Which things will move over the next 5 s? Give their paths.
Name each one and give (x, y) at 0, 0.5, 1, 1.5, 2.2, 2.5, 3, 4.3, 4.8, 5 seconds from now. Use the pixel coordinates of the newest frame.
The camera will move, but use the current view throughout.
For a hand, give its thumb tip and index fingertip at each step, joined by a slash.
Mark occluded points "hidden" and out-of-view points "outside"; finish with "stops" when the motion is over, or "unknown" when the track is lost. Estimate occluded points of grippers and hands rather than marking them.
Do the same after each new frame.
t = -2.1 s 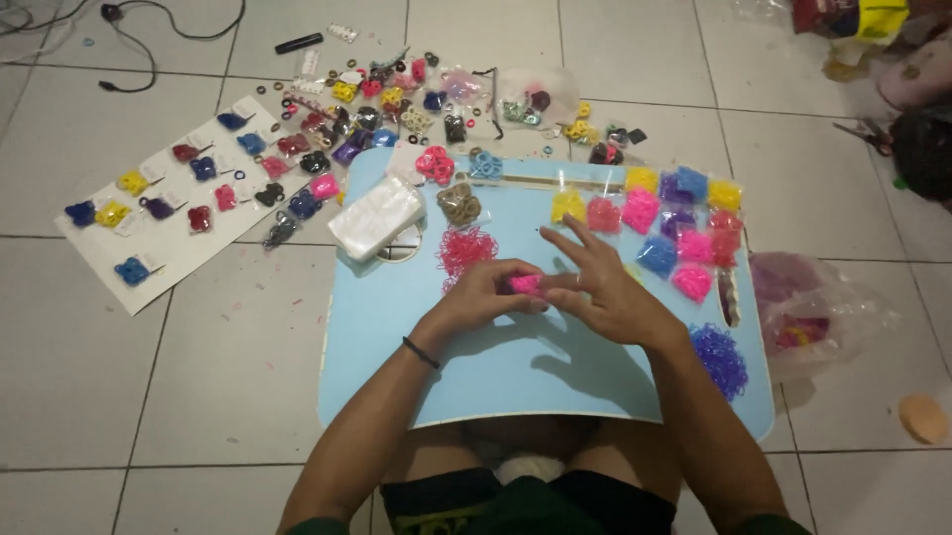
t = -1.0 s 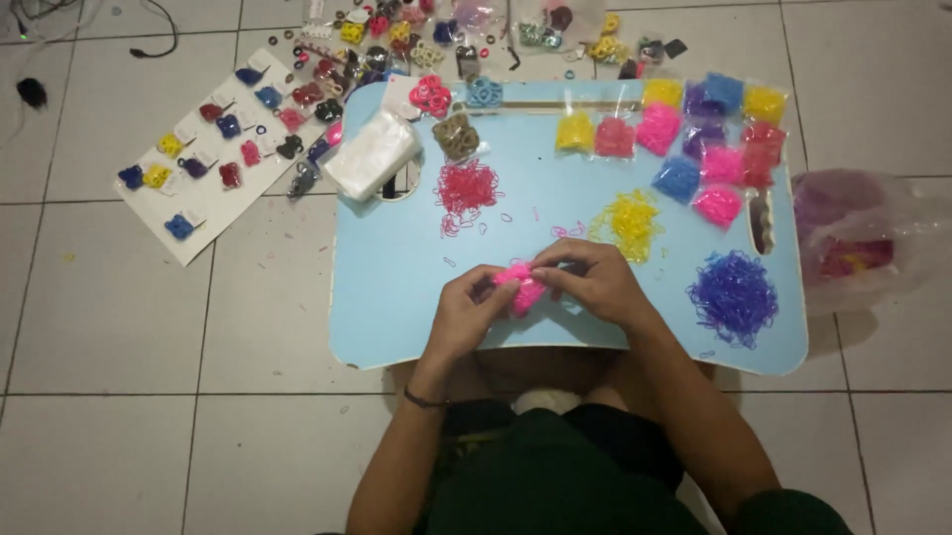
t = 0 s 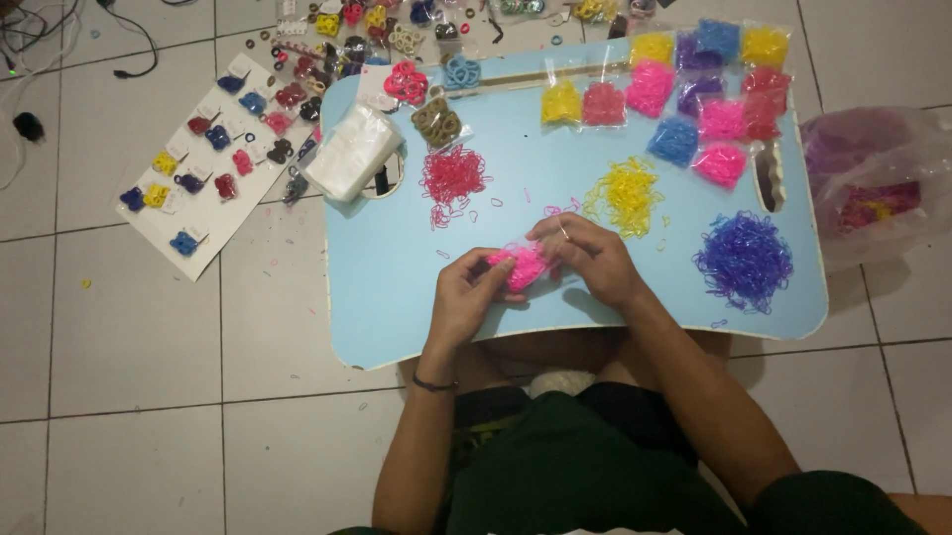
small clear bag of pink rubber bands: (522, 266) (520, 269) (518, 274) (513, 285) (512, 272) (513, 266) (510, 274) (481, 254) stops
small bunch of loose pink rubber bands: (561, 210) (561, 210) (561, 210) (561, 210) (561, 210) (561, 210) (561, 210) (561, 210) (543, 229) (541, 228)
left hand: (514, 267)/(517, 263) (510, 271)/(515, 259) (511, 278)/(513, 260) (514, 283)/(518, 276) (504, 271)/(505, 261) (510, 273)/(509, 256) (509, 277)/(509, 256) (463, 257)/(467, 239) stops
right hand: (553, 249)/(539, 260) (548, 270)/(525, 260) (538, 285)/(513, 255) (524, 291)/(515, 270) (540, 281)/(535, 269) (550, 271)/(532, 260) (548, 279)/(525, 262) (574, 204)/(553, 192) (562, 228)/(561, 213) (558, 227)/(558, 219)

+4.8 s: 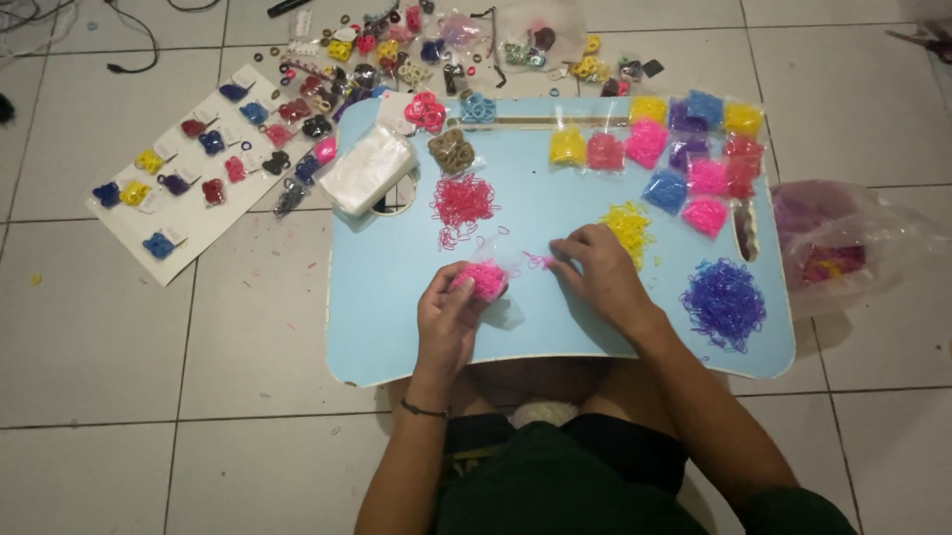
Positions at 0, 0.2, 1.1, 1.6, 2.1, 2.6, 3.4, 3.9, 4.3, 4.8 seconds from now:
small clear bag of pink rubber bands: (485, 278) (486, 277) (502, 286) (501, 293) (500, 307) (500, 299) (488, 290) stops
left hand: (470, 280)/(471, 263) (471, 280)/(472, 262) (497, 290)/(495, 267) (502, 296)/(500, 270) (511, 307)/(511, 284) (507, 298)/(502, 266) (497, 287)/(496, 265) (489, 281)/(487, 257) (486, 281)/(486, 255) (478, 275)/(479, 251)
right hand: (557, 261)/(556, 248) (552, 260)/(553, 253) (532, 272)/(512, 277) (531, 271)/(503, 281) (507, 301)/(485, 300) (514, 277)/(496, 284) (511, 280)/(489, 285) (511, 281)/(495, 268) (529, 266)/(505, 274) (527, 265)/(523, 272)

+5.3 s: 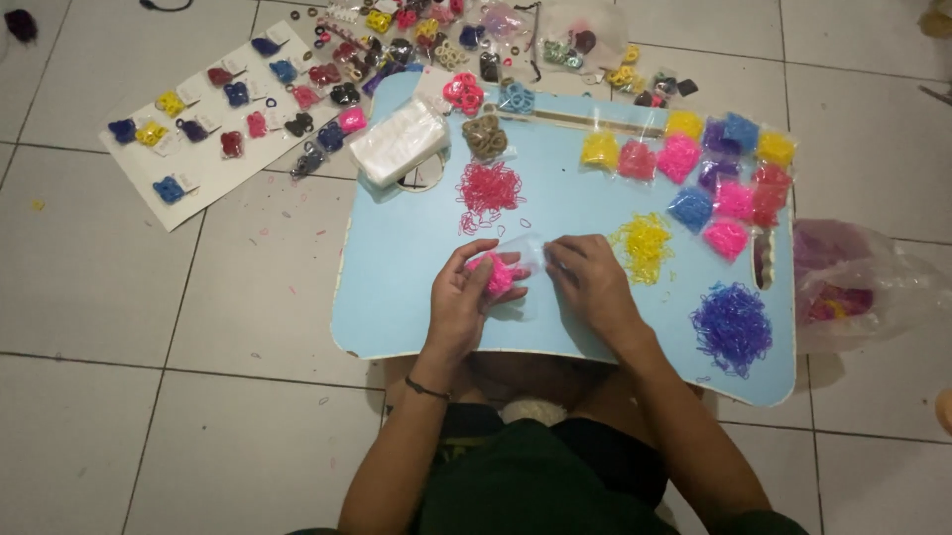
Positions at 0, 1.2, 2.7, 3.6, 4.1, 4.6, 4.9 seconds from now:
small clear bag of pink rubber bands: (495, 273) (504, 277) (502, 289) (514, 279) (515, 276) (525, 274) (530, 274)
left hand: (486, 260)/(490, 241) (495, 265)/(498, 244) (509, 275)/(511, 249) (517, 286)/(509, 252) (518, 285)/(506, 253) (531, 296)/(516, 262) (530, 293)/(515, 264)
right hand: (550, 267)/(548, 248) (572, 253)/(565, 242) (515, 317)/(500, 286) (539, 291)/(532, 278) (543, 294)/(535, 278) (561, 285)/(559, 270) (552, 290)/(558, 260)

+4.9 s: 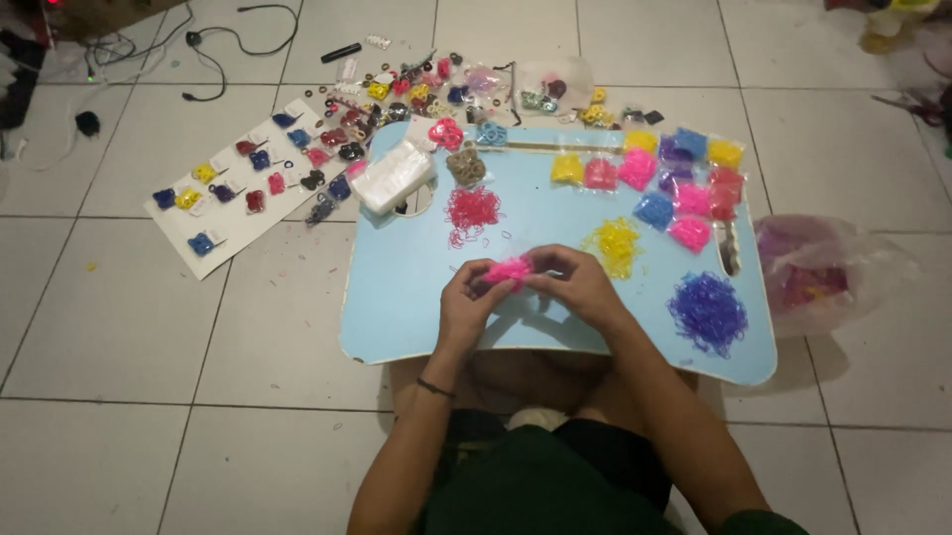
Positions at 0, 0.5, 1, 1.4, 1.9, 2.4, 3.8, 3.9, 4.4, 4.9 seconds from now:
small clear bag of pink rubber bands: (509, 270) (540, 269) (545, 274) (546, 277) (538, 277) (542, 277) (565, 252) (565, 252) (560, 254) (553, 258)
left hand: (510, 286)/(496, 266) (522, 281)/(516, 254) (530, 279)/(549, 266) (525, 285)/(543, 274) (510, 262)/(530, 265) (520, 278)/(529, 270) (513, 263)/(521, 251) (514, 258)/(520, 250) (517, 238)/(512, 244) (551, 221)/(551, 219)
right hand: (528, 280)/(532, 256) (541, 294)/(545, 267) (539, 292)/(541, 268) (542, 293)/(540, 263) (541, 292)/(542, 263) (544, 291)/(543, 263) (567, 261)/(573, 243) (567, 261)/(574, 243) (563, 264)/(569, 247) (557, 270)/(561, 250)

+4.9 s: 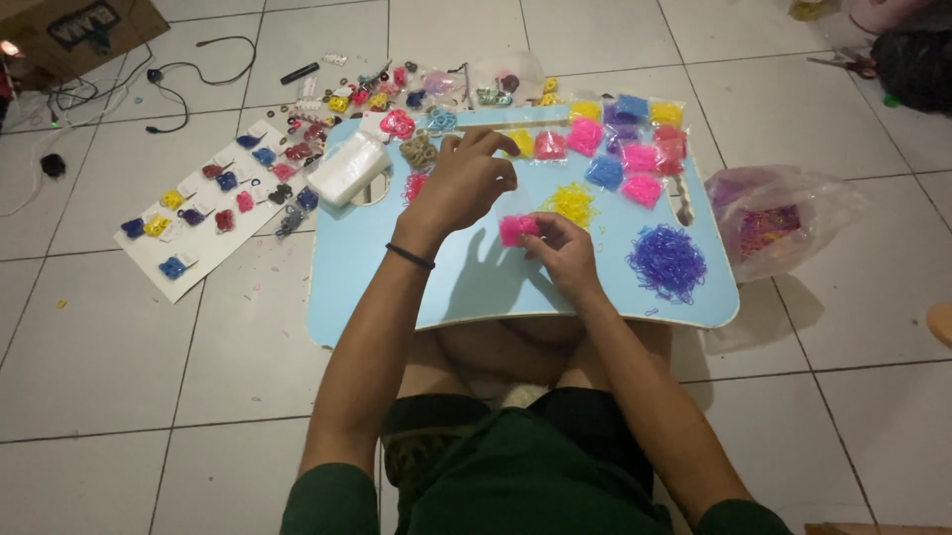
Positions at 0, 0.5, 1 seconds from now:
small clear bag of pink rubber bands: (518, 229) (563, 197) (550, 200)
left hand: (508, 189)/(508, 188) (497, 220)/(500, 198) (498, 227)/(499, 218)
right hand: (522, 240)/(525, 221) (561, 207)/(571, 195) (551, 209)/(561, 196)

